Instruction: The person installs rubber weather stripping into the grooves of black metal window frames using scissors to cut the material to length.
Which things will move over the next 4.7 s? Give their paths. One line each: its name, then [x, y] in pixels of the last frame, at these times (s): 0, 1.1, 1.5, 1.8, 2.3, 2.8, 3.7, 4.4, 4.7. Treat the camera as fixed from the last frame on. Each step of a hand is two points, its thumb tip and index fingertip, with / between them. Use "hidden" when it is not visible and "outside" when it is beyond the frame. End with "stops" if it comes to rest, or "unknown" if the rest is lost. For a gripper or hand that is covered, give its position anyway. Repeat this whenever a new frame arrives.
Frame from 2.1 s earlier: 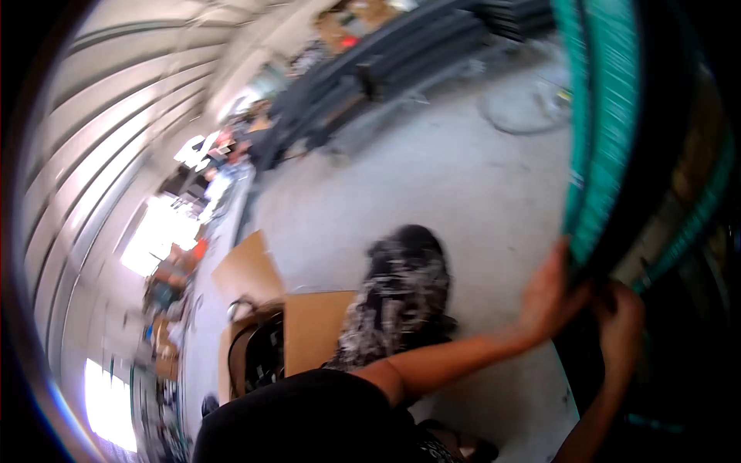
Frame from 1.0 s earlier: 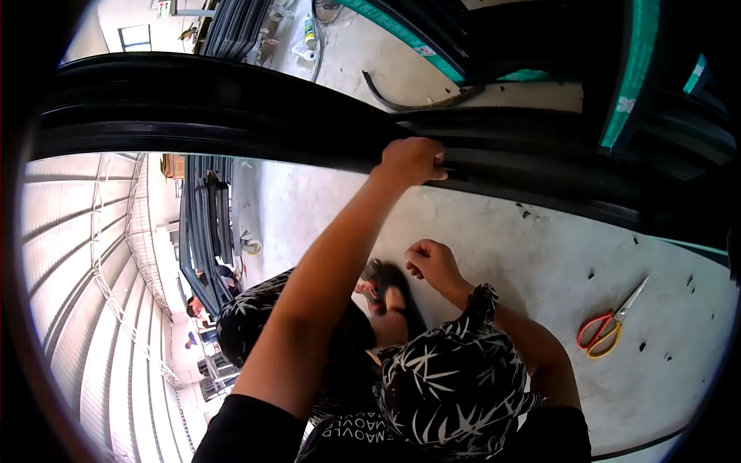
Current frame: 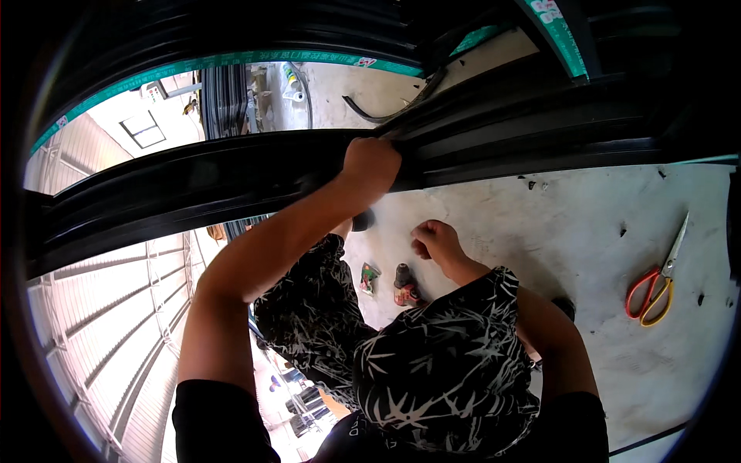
black rubber weather strip: [376, 174] [332, 212] [338, 204] [339, 202] [346, 199] [361, 196] [377, 187] stops
left hand: [379, 168]/[379, 169] [383, 187]/[381, 186] [385, 183]/[382, 182] [385, 184]/[382, 182] [395, 188]/[393, 185] [407, 188]/[405, 186] [363, 192]/[366, 180] [365, 197]/[369, 178] [366, 200]/[368, 182]
right hand: [414, 231]/[414, 238] [406, 182]/[389, 186] [404, 177]/[390, 182] [397, 181]/[388, 182] [398, 188]/[385, 185] [409, 184]/[396, 185] [400, 178]/[390, 180] [387, 181]/[378, 182] [378, 188]/[374, 185]

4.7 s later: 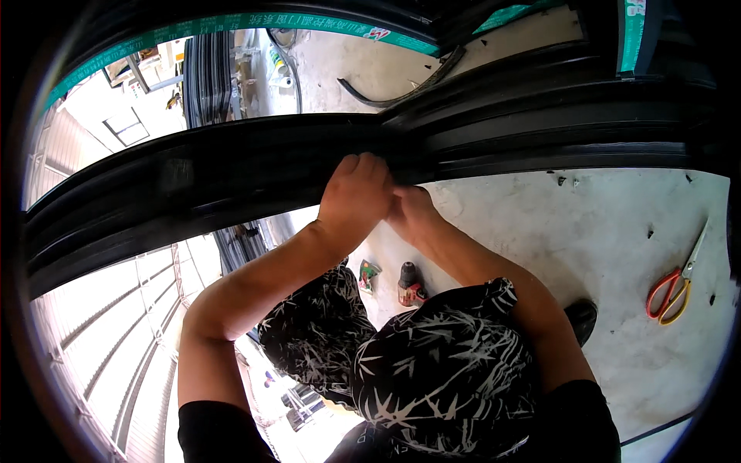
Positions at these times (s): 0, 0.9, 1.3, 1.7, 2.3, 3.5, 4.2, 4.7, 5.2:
black rubber weather strip: [391, 179] [355, 188] [359, 181] [340, 186] [335, 187] hidden hidden hidden hidden
left hand: [376, 195]/[379, 174] [339, 203]/[344, 187] [341, 203]/[345, 185] [319, 209]/[330, 185] [317, 203]/[325, 187] [289, 242]/[272, 235] [302, 192]/[275, 197] [302, 189]/[286, 193] [280, 190]/[271, 196]
right hand: [386, 180]/[380, 177] [374, 177]/[370, 181] [367, 174]/[359, 181] [368, 172]/[360, 178] [348, 180]/[342, 182] [322, 179]/[325, 193] [335, 204]/[341, 216] [377, 209]/[377, 211] [400, 242]/[401, 245]

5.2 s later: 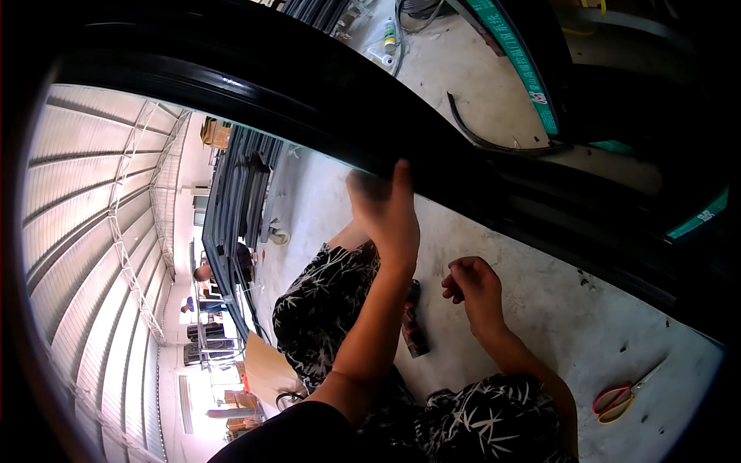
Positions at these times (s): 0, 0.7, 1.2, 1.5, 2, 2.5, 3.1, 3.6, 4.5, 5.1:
left hand: [400, 164]/[380, 162] [393, 162]/[360, 159] [414, 170]/[376, 161] [423, 177]/[387, 172] [397, 147]/[348, 144] [407, 145]/[329, 150] [403, 149]/[331, 153] [439, 171]/[404, 165] [469, 357]/[497, 347] [535, 351]/[544, 346]
right hand: [455, 266]/[452, 268] [447, 275]/[445, 277] [441, 280]/[436, 281] [445, 279]/[441, 280] [449, 208]/[453, 184] [449, 248]/[447, 236] [469, 280]/[471, 272] [508, 306]/[513, 298] [602, 300]/[611, 282] [612, 398]/[627, 390]

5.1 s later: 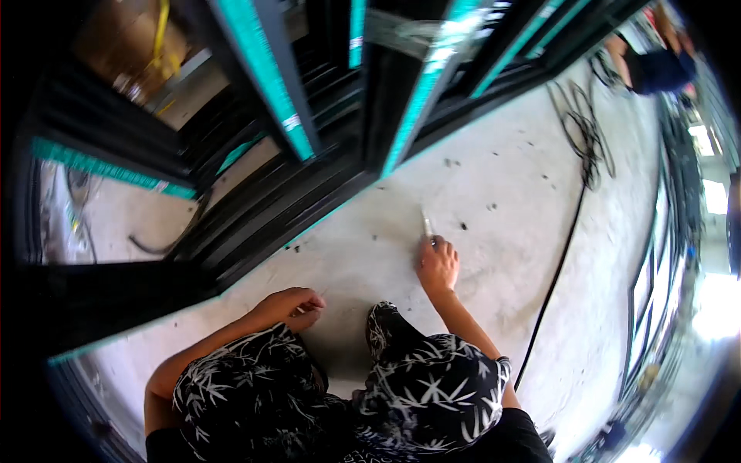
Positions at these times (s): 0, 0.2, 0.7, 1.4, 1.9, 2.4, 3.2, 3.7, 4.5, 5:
red and yellow handled scissors: [432, 240] [469, 260] [495, 301] stops
left hand: [315, 315]/[319, 306] [301, 292]/[303, 281] [286, 312]/[284, 265] [270, 287]/[272, 263] [271, 316]/[240, 320] [658, 327]/[634, 290] unknown
right hand: [426, 257]/[427, 240] [460, 279]/[464, 265] [434, 335]/[458, 342] [442, 320]/[449, 321] outside [574, 447]/[569, 457] [685, 283]/[679, 285] [683, 234]/[681, 236] [671, 62]/[668, 64] [654, 22]/[652, 22]

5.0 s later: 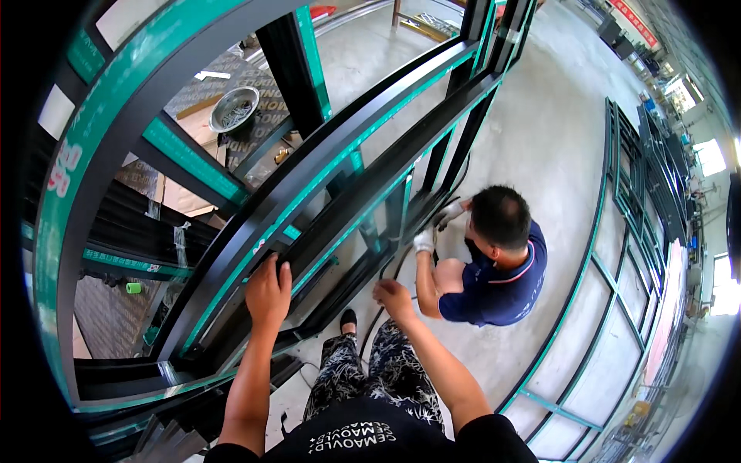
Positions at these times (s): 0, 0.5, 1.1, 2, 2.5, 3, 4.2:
black window frame with green tape: [336, 214] [343, 231] [342, 232] [329, 265] [338, 260] [342, 281] [352, 297]
left hand: [286, 266]/[275, 256] [298, 294]/[290, 292] [304, 305]/[301, 307] [281, 369]/[286, 351] [268, 361]/[261, 344] [290, 381]/[283, 366] [304, 385]/[299, 372]
right hand: [376, 289]/[375, 287] [393, 234]/[387, 232] [389, 229]/[388, 226] [404, 224]/[400, 230] [397, 232]/[393, 230] [404, 240]/[399, 237] [433, 247]/[440, 255]

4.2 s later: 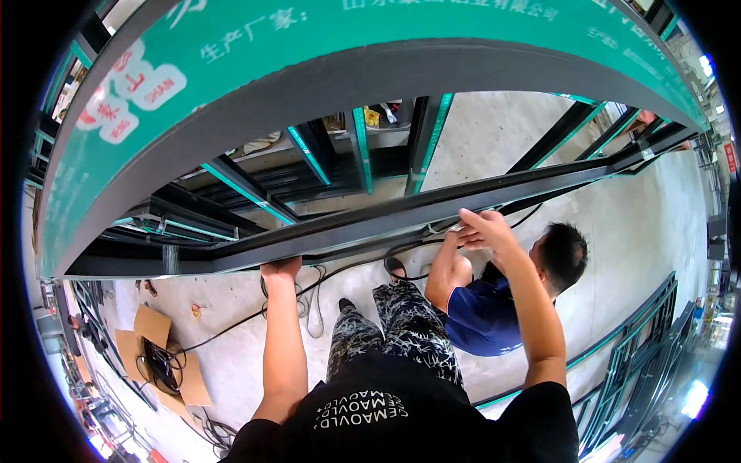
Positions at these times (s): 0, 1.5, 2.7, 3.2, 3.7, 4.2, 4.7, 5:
black window frame with green tape: [365, 220] [309, 208] [168, 250] [111, 272] [112, 247] [99, 240] [100, 238] [138, 206]
left hand: [266, 242]/[273, 228] [274, 258]/[280, 238] [178, 284]/[176, 265] [114, 306]/[109, 290] [106, 270]/[104, 260] [95, 259]/[94, 253] [102, 250]/[103, 244] [100, 240]/[101, 236]
right hand: [465, 208]/[464, 225] [477, 173]/[493, 181] [250, 264]/[260, 251] [183, 274]/[195, 263] [161, 238]/[173, 234] [125, 239]/[129, 237] [85, 255]/[88, 253] [98, 270]/[101, 270]

